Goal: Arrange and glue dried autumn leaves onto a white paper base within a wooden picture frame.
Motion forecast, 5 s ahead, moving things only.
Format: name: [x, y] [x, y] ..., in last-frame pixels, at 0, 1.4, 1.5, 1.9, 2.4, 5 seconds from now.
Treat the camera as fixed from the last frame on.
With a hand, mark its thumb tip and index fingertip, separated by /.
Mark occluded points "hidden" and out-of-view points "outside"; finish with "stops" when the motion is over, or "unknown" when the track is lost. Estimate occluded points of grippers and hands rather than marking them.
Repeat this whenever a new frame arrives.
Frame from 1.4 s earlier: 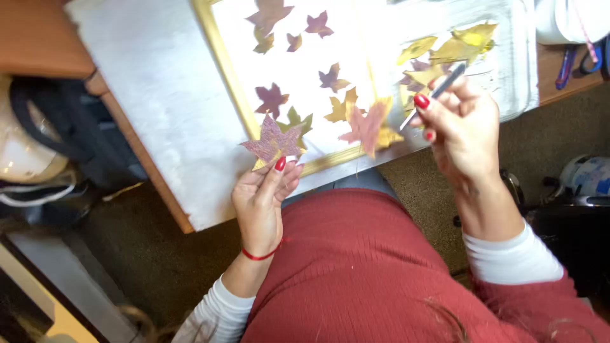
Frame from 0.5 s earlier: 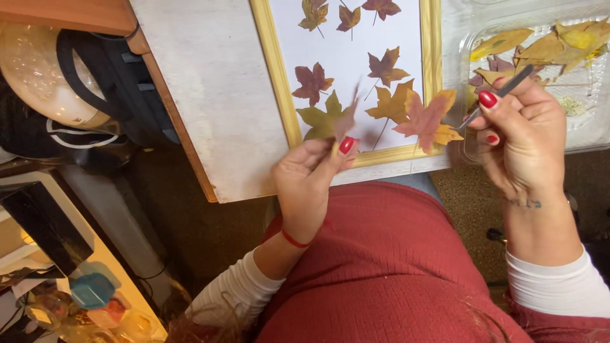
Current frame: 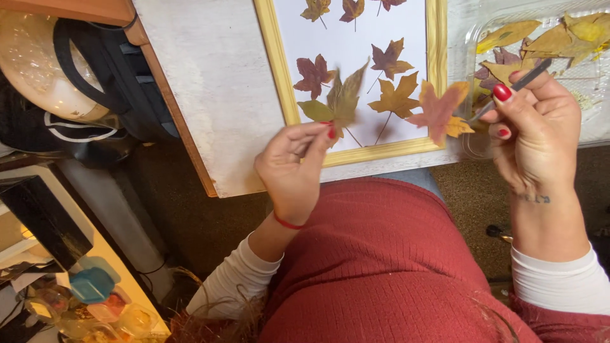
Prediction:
metal tweezers: [510, 91] [370, 29] [369, 30] [369, 31] [375, 27] hidden
large purple leaf with yellow lower tips: [343, 100] [217, 124] stops
large red and orange leaf: [439, 112] [339, 65] stops
small purple and ochre leaf: [389, 61] [389, 61] [389, 61] [389, 61] [383, 57] [375, 54]
left hand: [326, 135]/[322, 125] [212, 151]/[209, 154] [212, 151]/[209, 154] [210, 153]/[204, 157] [334, 139]/[320, 101] [361, 146]/[345, 84]
right hand: [506, 89]/[513, 79] [367, 21]/[376, 23] [366, 22]/[377, 22] [366, 23]/[377, 21] [376, 26]/[388, 27] unknown

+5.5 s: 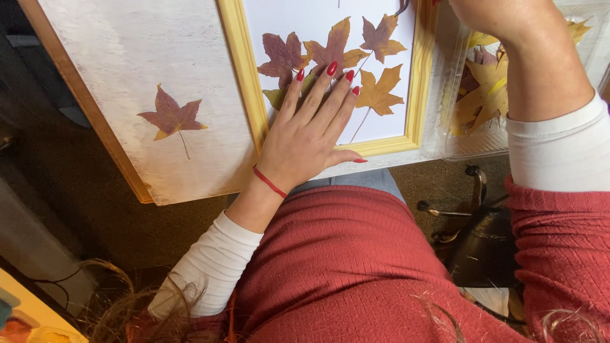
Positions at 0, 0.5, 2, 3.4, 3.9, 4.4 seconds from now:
metal tweezers: hidden hidden outside [345, 11] [368, 0] outside
large red and orange leaf: [335, 51] [335, 51] [335, 51] [336, 66] [338, 64] [340, 62]
left hand: [362, 160]/[352, 90] [313, 184]/[296, 147] [355, 149]/[314, 100] [346, 152]/[321, 96] [348, 151]/[321, 96] [357, 155]/[330, 98]

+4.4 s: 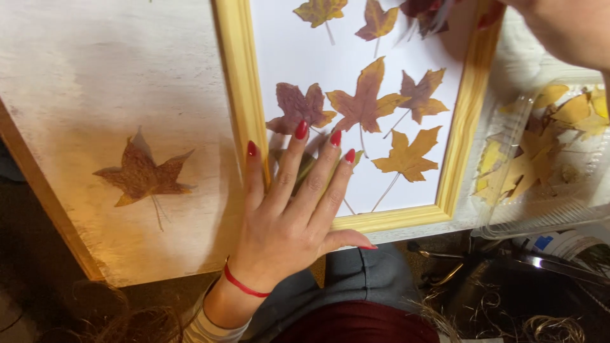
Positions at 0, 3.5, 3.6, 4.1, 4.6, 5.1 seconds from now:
metal tweezers: [442, 11] [471, 29] [468, 30] [472, 35] [566, 86] [445, 232]
small purple and ochre leaf: [421, 95] [423, 81] [420, 82] [423, 85] [463, 73] [463, 73]
left hand: [375, 243]/[347, 155] [397, 258]/[375, 168] [396, 258]/[373, 169] [396, 261]/[375, 174] [361, 271]/[324, 197] [390, 237]/[358, 129]
right hand: [466, 3]/[453, 3] [478, 11]/[459, 18] [476, 13]/[460, 18] [482, 16]/[466, 17] [575, 106]/[572, 111] [430, 236]/[453, 225]

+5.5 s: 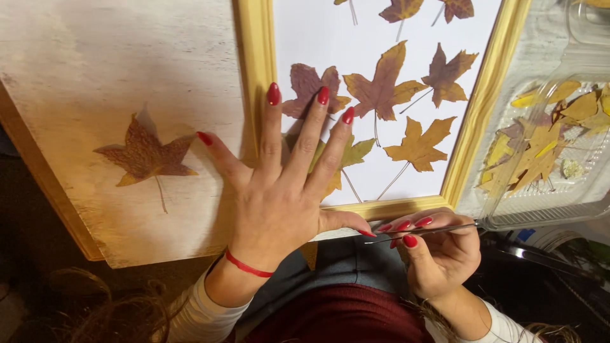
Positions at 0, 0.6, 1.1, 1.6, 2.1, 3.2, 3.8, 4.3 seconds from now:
metal tweezers: [424, 232] [412, 211] [415, 206] [500, 174] outside outside outside outside
small maroon leaf: [457, 7] [457, 7] [457, 7] [457, 7] [457, 7] [457, 7] [507, 4] [475, 27]
left hand: [376, 226]/[346, 115] [356, 259]/[332, 167] [364, 283]/[345, 208] [358, 273]/[337, 202] [358, 265]/[328, 194] [355, 259]/[323, 188] stops
right hand: [410, 234]/[431, 222] [408, 211]/[425, 209] [406, 209]/[424, 196] [486, 177]/[506, 167] outside outside outside outside

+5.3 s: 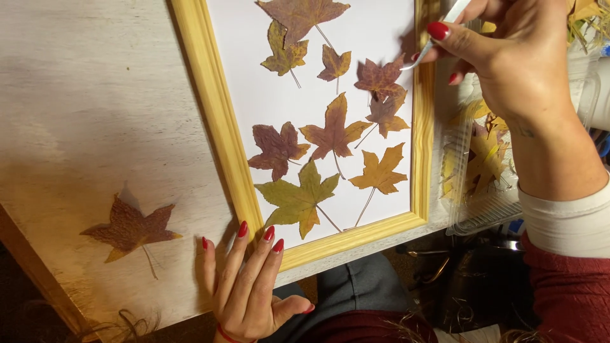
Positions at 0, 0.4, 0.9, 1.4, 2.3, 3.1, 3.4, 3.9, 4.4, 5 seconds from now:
metal tweezers: [444, 26] [506, 64] [438, 288] [452, 221] [440, 168] [405, 289] [408, 151] [353, 141] [347, 141] [400, 128]
small maroon leaf: [380, 78] [404, 130] [370, 215] [347, 190] [339, 178] [351, 219] [352, 189] [325, 192] [320, 192] [349, 182]
left hand: [306, 304]/[276, 247] [322, 259]/[333, 235] [338, 218]/[343, 222] [317, 208]/[329, 199] [318, 206]/[326, 191] [325, 231]/[333, 231] [304, 286]/[313, 265] [342, 282]/[328, 235] [342, 284]/[325, 218] [343, 287]/[321, 228]
right hand: [443, 23]/outside [491, 75]/[513, 50] [448, 289]/[432, 269] [444, 225]/[435, 210] [440, 168]/[460, 149] [417, 302]/[410, 301] [402, 164]/[410, 162] [352, 160]/[361, 147] [345, 159]/[353, 148] [394, 142]/[401, 129]

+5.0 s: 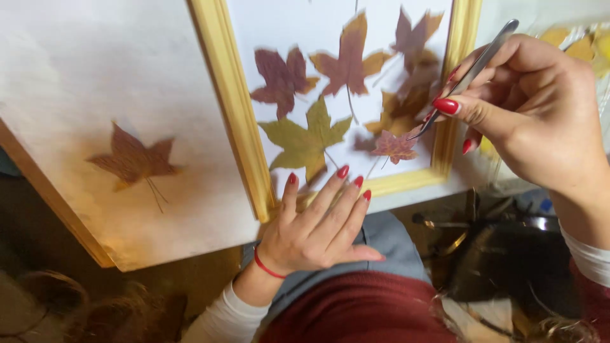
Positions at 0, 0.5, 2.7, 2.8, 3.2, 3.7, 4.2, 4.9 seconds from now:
metal tweezers: [467, 78] outside hidden outside outside outside [424, 100] [406, 101]
small maroon leaf: [395, 146] outside outside outside outside outside hidden hidden
tiny brown and yellow leaf: outside outside outside outside outside [383, 23] [361, 154] [352, 152]
left hand: [382, 258]/[361, 195] [378, 256]/[345, 188] [377, 256]/[340, 192] [377, 257]/[340, 192] [378, 254]/[340, 189] [374, 245]/[337, 186] [373, 246]/[339, 181] [395, 249]/[358, 169]
right hand: [456, 97]/[468, 79] outside unknown

